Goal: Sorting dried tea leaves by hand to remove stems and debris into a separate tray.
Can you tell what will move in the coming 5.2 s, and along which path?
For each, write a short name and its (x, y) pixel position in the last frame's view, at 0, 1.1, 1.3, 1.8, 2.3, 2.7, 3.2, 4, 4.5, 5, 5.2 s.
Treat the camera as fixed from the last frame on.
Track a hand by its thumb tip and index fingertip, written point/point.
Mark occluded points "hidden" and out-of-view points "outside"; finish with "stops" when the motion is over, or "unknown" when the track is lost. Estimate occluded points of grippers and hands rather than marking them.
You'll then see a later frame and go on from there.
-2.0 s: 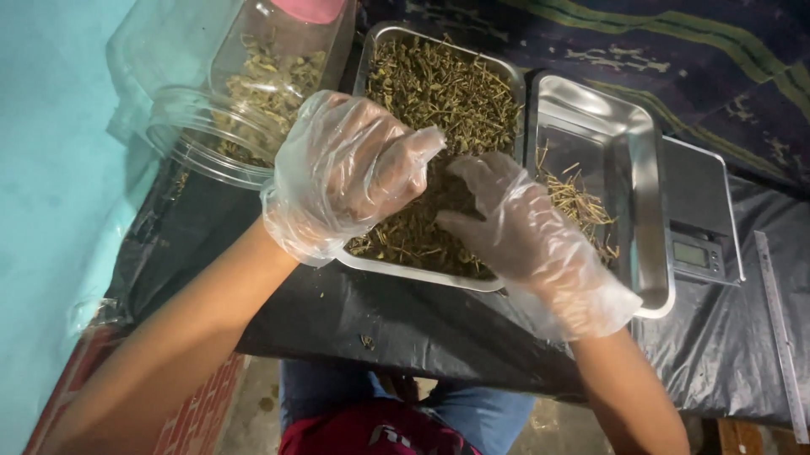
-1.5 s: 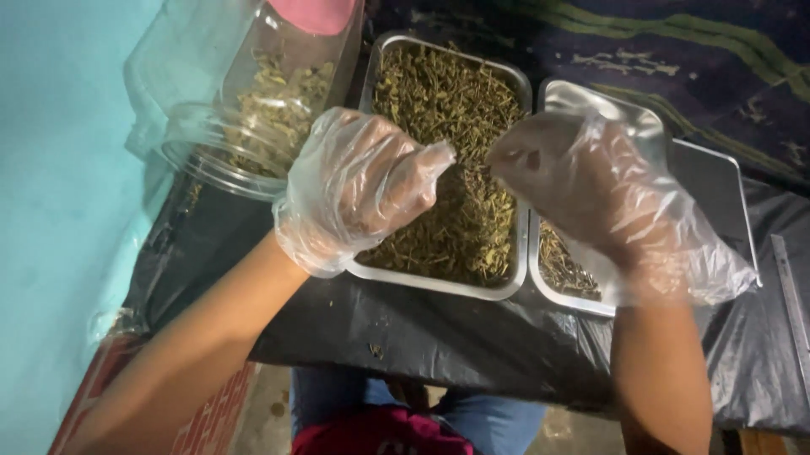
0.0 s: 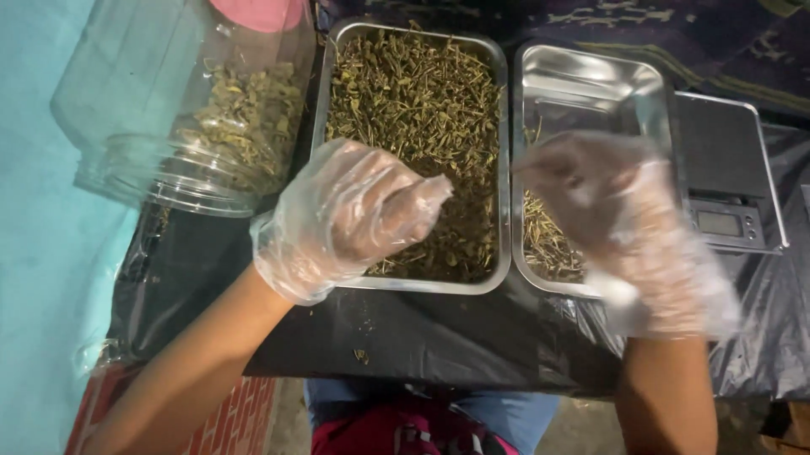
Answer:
thin dried tea stem: hidden hidden hidden hidden (451, 203) (461, 182) (455, 199) hidden hidden hidden hidden
left hand: (430, 187)/(446, 173) (408, 177)/(428, 178) (411, 173)/(432, 179) (415, 177)/(426, 180) (438, 205)/(438, 180) (425, 162)/(442, 164) (422, 174)/(442, 181) (419, 180)/(423, 178) (417, 174)/(429, 173) (426, 181)/(439, 181) (449, 219)/(464, 198)
right hand: (519, 167)/(516, 173) (538, 174)/(548, 182) (503, 185)/(497, 177) (478, 188)/(476, 187) (479, 184)/(478, 206) (484, 180)/(486, 183) (470, 210)/(475, 203) (472, 225)/(477, 230) (473, 246)/(475, 237) (470, 231)/(468, 234) (481, 214)/(471, 215)

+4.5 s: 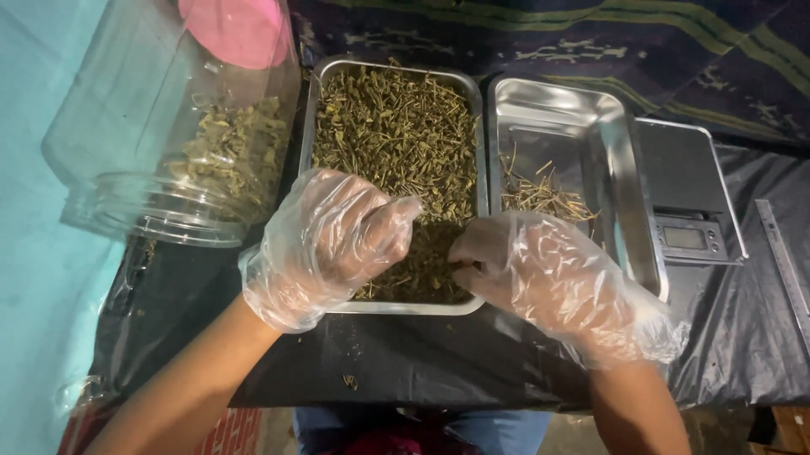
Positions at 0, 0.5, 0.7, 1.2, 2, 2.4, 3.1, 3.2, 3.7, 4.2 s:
left hand: (402, 203)/(412, 204) (410, 210)/(423, 212) (434, 244)/(446, 225) (423, 256)/(432, 237) (208, 233)/(204, 234) (298, 254)/(290, 261) (380, 160)/(382, 159) (383, 161)/(383, 152) (403, 159)/(399, 158) (434, 210)/(434, 210)
right hand: (458, 268)/(459, 259) (454, 254)/(453, 256) (464, 237)/(455, 238) (474, 249)/(463, 236) (457, 239)/(453, 237) (459, 223)/(454, 226) (463, 224)/(454, 222) (462, 220)/(453, 221) (466, 214)/(461, 209) (449, 213)/(475, 246)

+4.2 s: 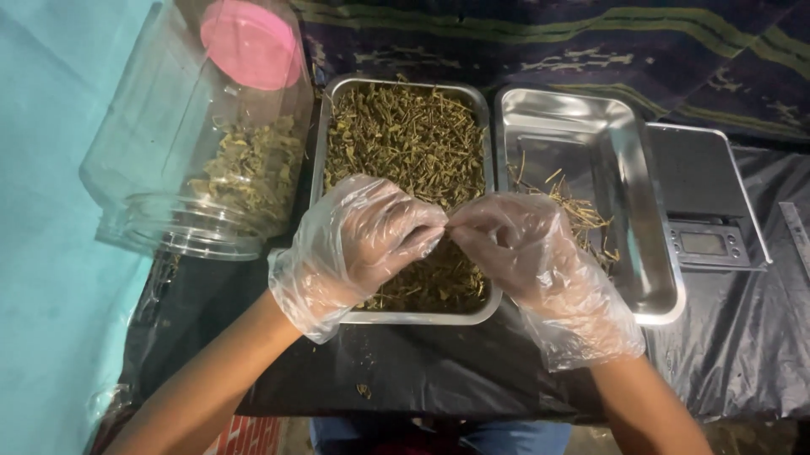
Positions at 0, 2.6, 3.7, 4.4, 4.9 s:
left hand: (435, 222)/(435, 222) (392, 201)/(401, 194) (419, 213)/(426, 203) (408, 199)/(412, 209) (354, 193)/(379, 185)
right hand: (452, 225)/(477, 257) (404, 282)/(404, 280) (535, 203)/(532, 198) (440, 272)/(434, 277) (435, 248)/(421, 182)

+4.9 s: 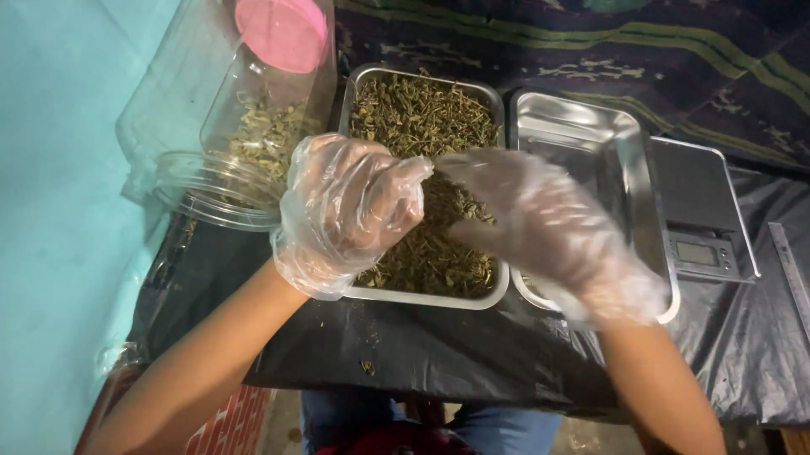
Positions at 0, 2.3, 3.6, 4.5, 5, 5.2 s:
left hand: (383, 169)/(420, 155) (391, 162)/(421, 159) (415, 169)/(423, 163) (442, 212)/(451, 184) (449, 212)/(443, 208) (416, 236)/(428, 222)
right hand: (451, 233)/(441, 170) (504, 196)/(498, 206) (463, 179)/(461, 203) (455, 195)/(443, 198) (470, 204)/(466, 207) (499, 174)/(498, 196)

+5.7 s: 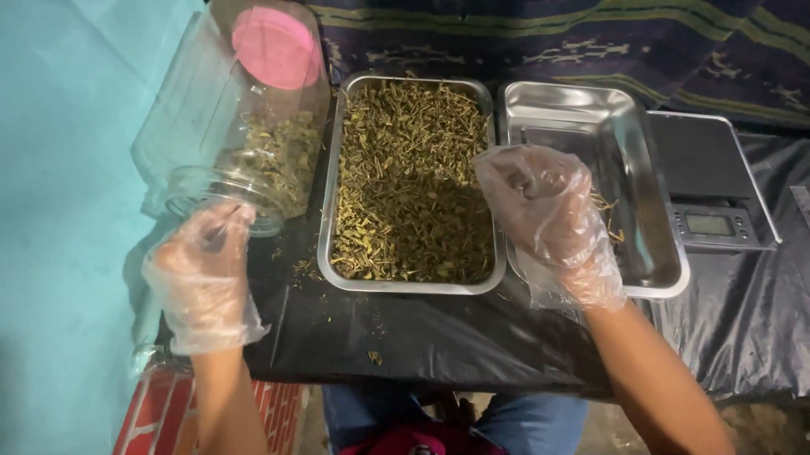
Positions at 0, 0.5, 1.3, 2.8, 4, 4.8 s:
left hand: (233, 207)/(233, 209) (217, 244)/(229, 301) (397, 200)/(392, 194) (394, 168)/(407, 168) (364, 159)/(373, 144) (390, 169)/(382, 153)
right hand: (482, 168)/(484, 184) (465, 202)/(462, 180) (457, 201)/(460, 202) (492, 189)/(493, 195) (422, 243)/(371, 225) (408, 203)/(394, 164)

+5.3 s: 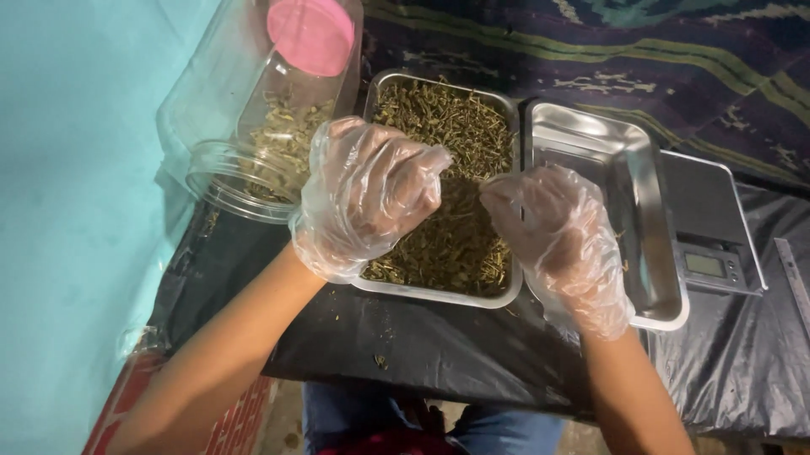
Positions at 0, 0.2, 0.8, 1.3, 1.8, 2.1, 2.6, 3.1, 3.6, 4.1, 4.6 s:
thin dried tea stem: hidden hidden hidden hidden hidden hidden hidden hidden hidden (464, 220) (486, 209)
left hand: (428, 159)/(446, 154) (415, 160)/(443, 153) (398, 154)/(433, 155) (406, 156)/(434, 172) (409, 159)/(434, 174) (403, 165)/(441, 163) (404, 169)/(449, 166) (407, 171)/(445, 178) (430, 172)/(453, 171) (437, 174)/(455, 180) (472, 197)/(453, 203)
right hand: (487, 199)/(494, 208) (460, 213)/(468, 203) (436, 213)/(431, 210) (571, 213)/(575, 198) (493, 196)/(481, 191) (496, 197)/(492, 190) (589, 197)/(575, 192) (469, 236)/(468, 215) (452, 234)/(458, 212) (468, 225)/(468, 222) (480, 219)/(478, 214)

